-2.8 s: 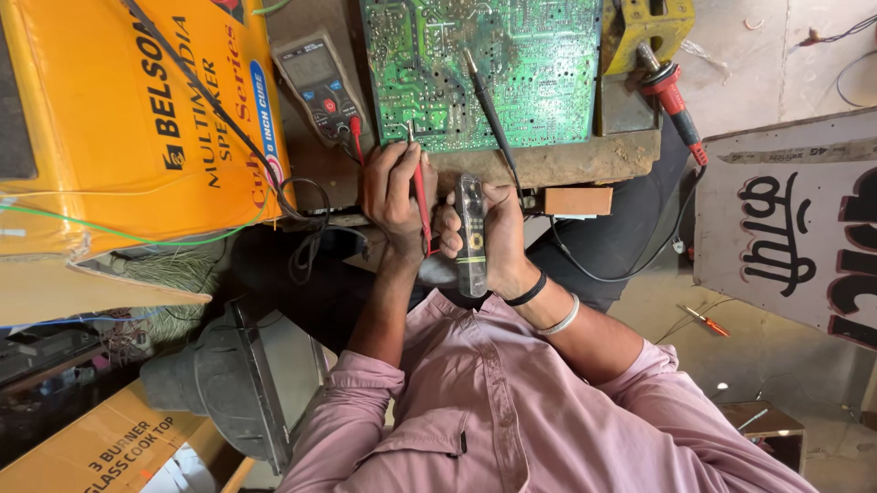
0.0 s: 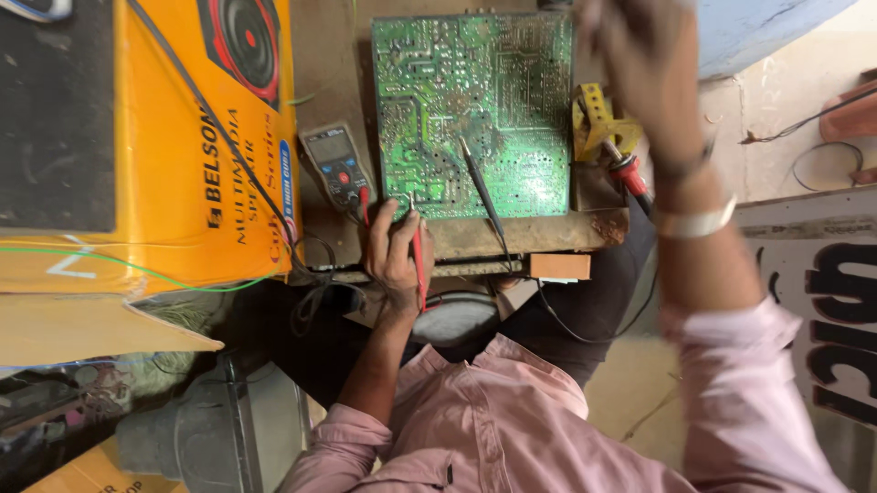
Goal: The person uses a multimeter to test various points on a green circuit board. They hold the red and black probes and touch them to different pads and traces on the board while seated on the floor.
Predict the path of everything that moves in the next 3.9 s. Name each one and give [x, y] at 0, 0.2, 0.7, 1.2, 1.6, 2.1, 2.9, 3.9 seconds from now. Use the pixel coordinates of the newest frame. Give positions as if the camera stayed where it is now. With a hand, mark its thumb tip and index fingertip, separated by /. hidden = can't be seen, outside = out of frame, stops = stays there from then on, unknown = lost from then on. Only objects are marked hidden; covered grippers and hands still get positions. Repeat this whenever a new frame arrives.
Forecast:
black multimeter probe: [478, 185] [478, 185] [463, 196] hidden hidden hidden hidden hidden

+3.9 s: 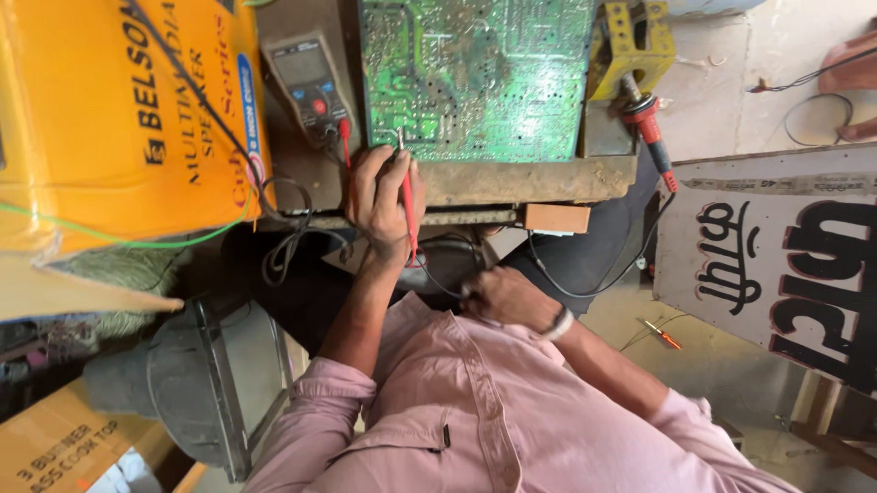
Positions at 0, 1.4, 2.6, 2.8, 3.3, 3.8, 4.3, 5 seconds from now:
black multimeter probe: hidden hidden [524, 115] [498, 112] [498, 99] [493, 114] [477, 117] [473, 113]

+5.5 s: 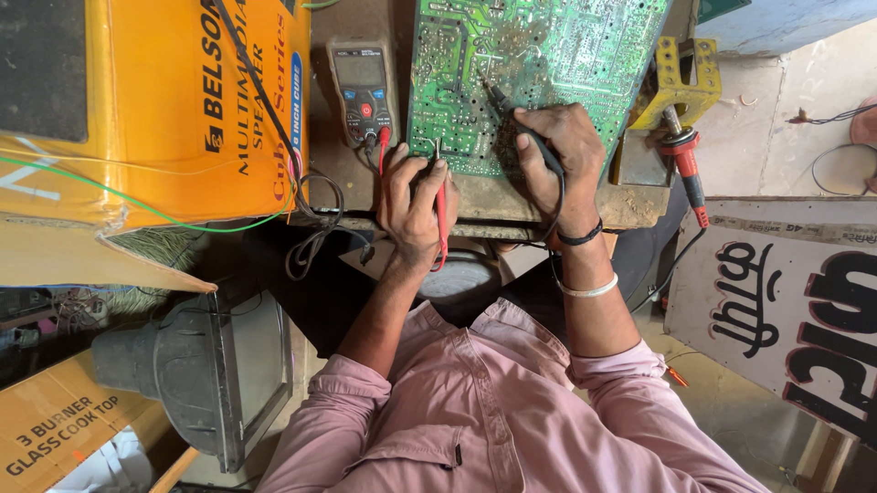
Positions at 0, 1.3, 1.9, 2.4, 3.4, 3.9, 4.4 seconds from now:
black multimeter probe: [523, 129] [532, 128] [483, 139] [573, 133] [542, 118] [536, 126] [533, 124]
red multimeter probe: [441, 204] [441, 205] [424, 239] [467, 212] [455, 202] stops
left hand: [447, 171]/[441, 163] [448, 173]/[443, 165] [417, 196]/[407, 201] [474, 167]/[468, 164] [462, 163]/[455, 156] [456, 169]/[452, 162] [453, 167]/[450, 159]
right hand: [519, 136]/[520, 116] [528, 137]/[530, 116] [472, 151]/[465, 125] [559, 141]/[562, 113] [537, 130]/[537, 104] [532, 133]/[531, 114] [531, 132]/[530, 111]

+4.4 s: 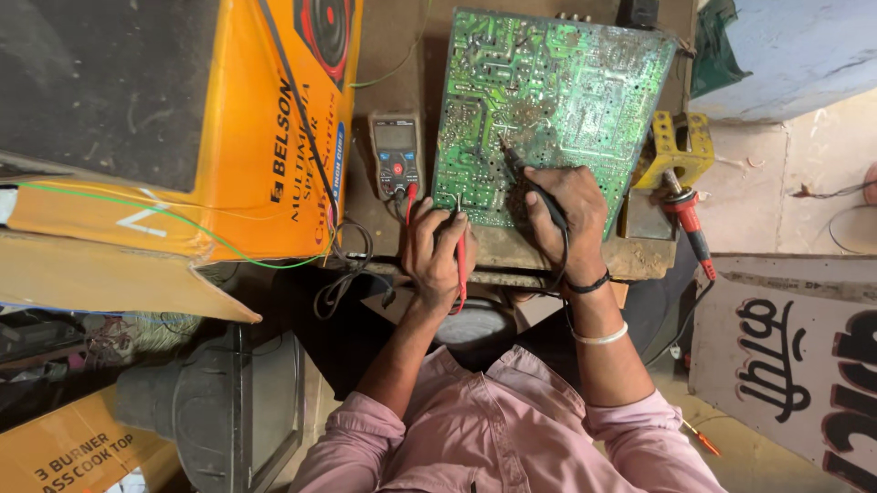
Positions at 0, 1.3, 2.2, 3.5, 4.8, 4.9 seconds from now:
black multimeter probe: [534, 186] [529, 176] [547, 173] [557, 185] stops
red multimeter probe: [462, 252] [461, 253] [473, 266] [459, 249] stops
right hand: [533, 193]/[532, 176] [529, 188]/[528, 166] [541, 185]/[544, 163] [558, 187]/[570, 186] [556, 187]/[561, 183] [556, 186]/[561, 182]

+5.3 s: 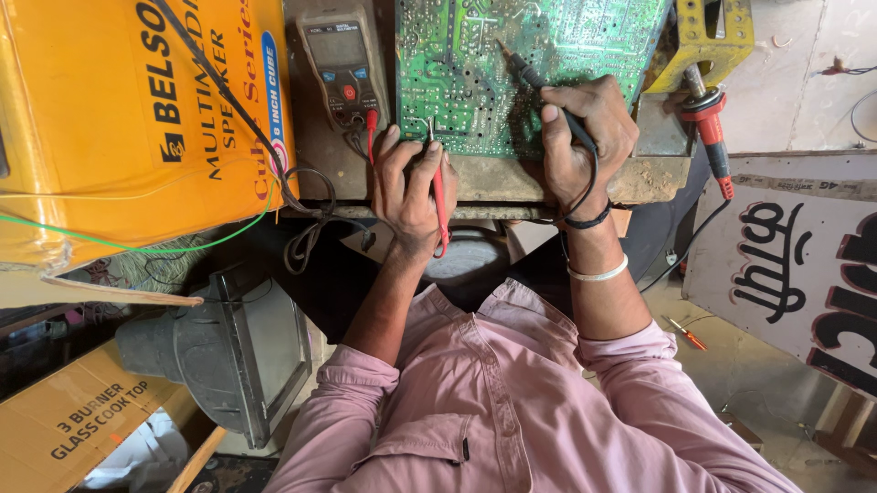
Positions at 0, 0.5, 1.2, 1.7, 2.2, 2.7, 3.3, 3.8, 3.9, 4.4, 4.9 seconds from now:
black multimeter probe: [550, 96] [582, 79] [563, 73] [525, 132] [531, 129] [522, 151] [522, 144] [526, 138] [521, 143] [523, 135] [531, 130]
right hand: [547, 102]/[551, 94] [580, 94]/[601, 74] [571, 107]/[572, 55] [506, 128]/[505, 110] [506, 122]/[508, 116] [504, 127]/[506, 115] [503, 128]/[503, 113] [504, 130]/[503, 115] [503, 127]/[504, 114] [502, 129]/[500, 113] [511, 120]/[509, 108]

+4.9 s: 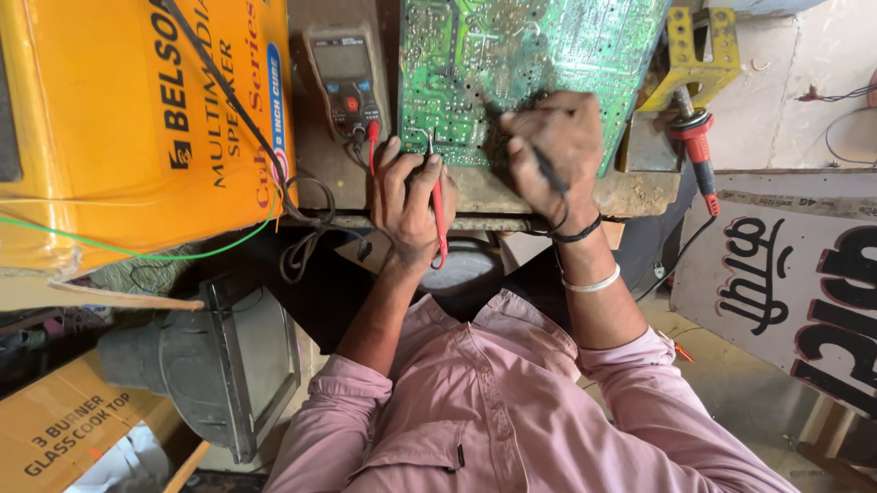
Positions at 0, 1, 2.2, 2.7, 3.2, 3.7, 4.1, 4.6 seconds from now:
black multimeter probe: [529, 148] [522, 148] [523, 155] [516, 155] [522, 144] [508, 147] stops

